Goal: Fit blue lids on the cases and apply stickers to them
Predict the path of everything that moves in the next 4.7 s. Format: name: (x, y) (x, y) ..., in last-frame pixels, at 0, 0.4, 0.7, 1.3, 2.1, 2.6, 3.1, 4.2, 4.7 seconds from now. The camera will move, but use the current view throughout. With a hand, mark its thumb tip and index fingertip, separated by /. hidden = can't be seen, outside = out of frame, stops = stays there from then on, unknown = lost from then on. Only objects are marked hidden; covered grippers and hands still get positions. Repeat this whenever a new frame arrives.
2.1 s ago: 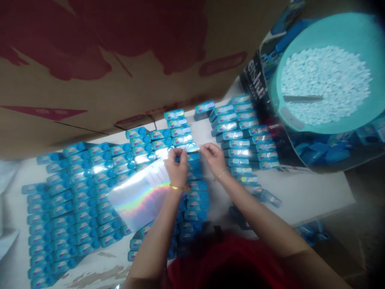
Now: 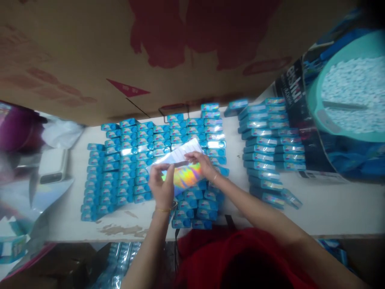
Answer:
holographic sticker strip: (179, 165) (216, 153) (221, 143) (220, 142) (217, 144) stops
holographic sticker strip: hidden hidden hidden hidden hidden (175, 174) (210, 169) (218, 152) (217, 152)
left hand: (173, 168)/(169, 170) (208, 153)/(206, 155) (216, 143)/(216, 145) (215, 148)/(218, 142) (169, 158)/(171, 156) (169, 179)/(166, 179) (205, 165)/(201, 166) (215, 159)/(219, 152) (162, 162)/(161, 157)
right hand: (195, 153)/(184, 157) (225, 152)/(225, 158) (232, 142)/(232, 148) (232, 148)/(226, 141) (184, 165)/(175, 161) (184, 159)/(179, 160) (219, 168)/(218, 171) (230, 161)/(222, 153) (184, 168)/(176, 164)

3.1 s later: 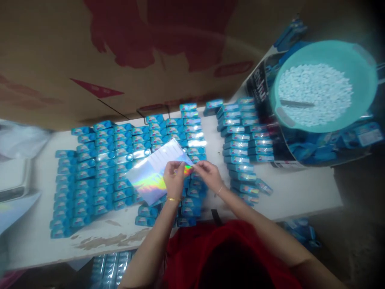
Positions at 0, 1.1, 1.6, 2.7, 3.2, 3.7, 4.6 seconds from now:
holographic sticker sheet: (156, 172) (156, 172) (164, 171) (156, 172) (156, 172) (156, 172) (162, 173)
holographic sticker strip: (189, 168) (199, 150) stops
holographic sticker strip: hidden hidden hidden (177, 177) (203, 158) (201, 158) (199, 159)
left hand: (183, 163)/(181, 165) (195, 158)/(199, 151) (141, 165)/(141, 159) (169, 176)/(166, 179) (196, 158)/(196, 159) (195, 165)/(199, 158) (140, 171)/(144, 170)
right hand: (196, 165)/(196, 169) (210, 159)/(203, 151) (165, 169)/(157, 165) (184, 175)/(187, 179) (210, 155)/(211, 158) (212, 162)/(206, 158) (159, 169)/(152, 167)

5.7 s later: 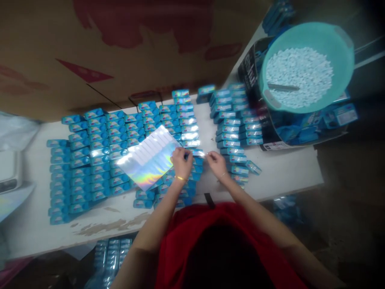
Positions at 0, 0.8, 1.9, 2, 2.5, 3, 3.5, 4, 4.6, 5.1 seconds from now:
holographic sticker strip: hidden hidden hidden hidden (150, 178) (198, 167) (200, 164) (201, 161) (198, 161) (195, 162)
left hand: (190, 153)/(190, 155) (191, 160)/(196, 153) (130, 168)/(131, 168) (129, 171)/(130, 171) (140, 179)/(138, 181) (190, 165)/(185, 167) (198, 159)/(193, 160) (194, 160)/(194, 162) (190, 167)/(195, 159) (121, 166)/(119, 160)
right hand: (206, 155)/(208, 161) (208, 161)/(201, 156) (149, 168)/(142, 165) (148, 167)/(142, 165) (161, 171)/(159, 178) (212, 162)/(202, 168) (209, 161)/(207, 165) (209, 161)/(209, 164) (208, 166)/(203, 161) (150, 163)/(141, 159)

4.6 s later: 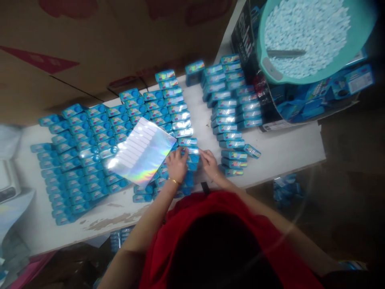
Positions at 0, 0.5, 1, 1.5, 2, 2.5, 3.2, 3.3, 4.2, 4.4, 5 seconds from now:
holographic sticker sheet: (143, 153) (142, 154) (146, 154) (141, 153) (141, 153) (141, 153) (144, 155) (148, 152) stops
holographic sticker strip: hidden hidden hidden (130, 181) (192, 164) (191, 159) stops
left hand: (184, 158)/(188, 150) (110, 166)/(107, 160) (118, 171)/(120, 169) (116, 191)/(114, 194) (184, 164)/(183, 166) (185, 159)/(184, 156) (110, 172)/(108, 164) (109, 172)/(110, 167) (112, 173)/(111, 169) (112, 173)/(115, 169) (113, 173)/(115, 169)
right hand: (203, 155)/(197, 151) (140, 160)/(129, 156) (131, 163)/(123, 162) (134, 176)/(139, 178) (201, 167)/(202, 170) (201, 162)/(201, 162) (147, 170)/(134, 164) (134, 172)/(120, 169) (134, 172)/(121, 167) stops

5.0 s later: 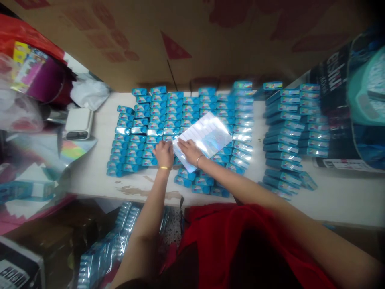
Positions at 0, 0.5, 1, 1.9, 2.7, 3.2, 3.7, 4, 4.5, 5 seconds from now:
holographic sticker sheet: (202, 142) (202, 142) (202, 142) (206, 139) (206, 139) (199, 141) (197, 158) (189, 194) (179, 237) (190, 231)
holographic sticker strip: hidden hidden hidden (246, 171) (240, 167) (238, 168) hidden hidden hidden hidden
left hand: (172, 146)/(172, 144) (170, 145)/(171, 143) (175, 152)/(176, 153) (239, 166)/(236, 169) (232, 173)/(238, 167) (180, 157)/(176, 157) (166, 163)/(156, 161) (159, 194)/(148, 187) (132, 231)/(129, 222) (136, 183)/(129, 191)
right hand: (186, 151)/(177, 144) (186, 152)/(177, 144) (184, 151)/(176, 143) (254, 175)/(251, 181) (245, 178)/(239, 171) (223, 132)/(227, 125) (234, 153)/(233, 137) (219, 195)/(223, 162) (142, 230)/(141, 224) (230, 202)/(240, 204)

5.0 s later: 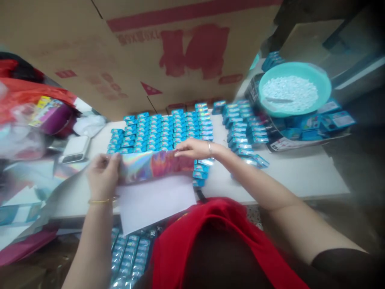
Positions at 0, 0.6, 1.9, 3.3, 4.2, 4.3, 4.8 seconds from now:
holographic sticker sheet: (156, 186) (152, 170) (156, 150) (159, 152) (158, 160) stops
holographic sticker strip: hidden hidden (161, 139) (205, 166) hidden hidden hidden
left hand: (119, 154)/(115, 163) (152, 149)/(150, 155) (160, 138)/(157, 140) (200, 165)/(198, 164) (159, 139)/(158, 134) (161, 142)/(160, 139) (164, 137)/(166, 137)
right hand: (176, 155)/(185, 159) (162, 145)/(168, 148) (173, 129)/(171, 134) (213, 167)/(212, 169) (174, 130)/(178, 128) (170, 135)/(175, 130) (168, 135)/(169, 140)

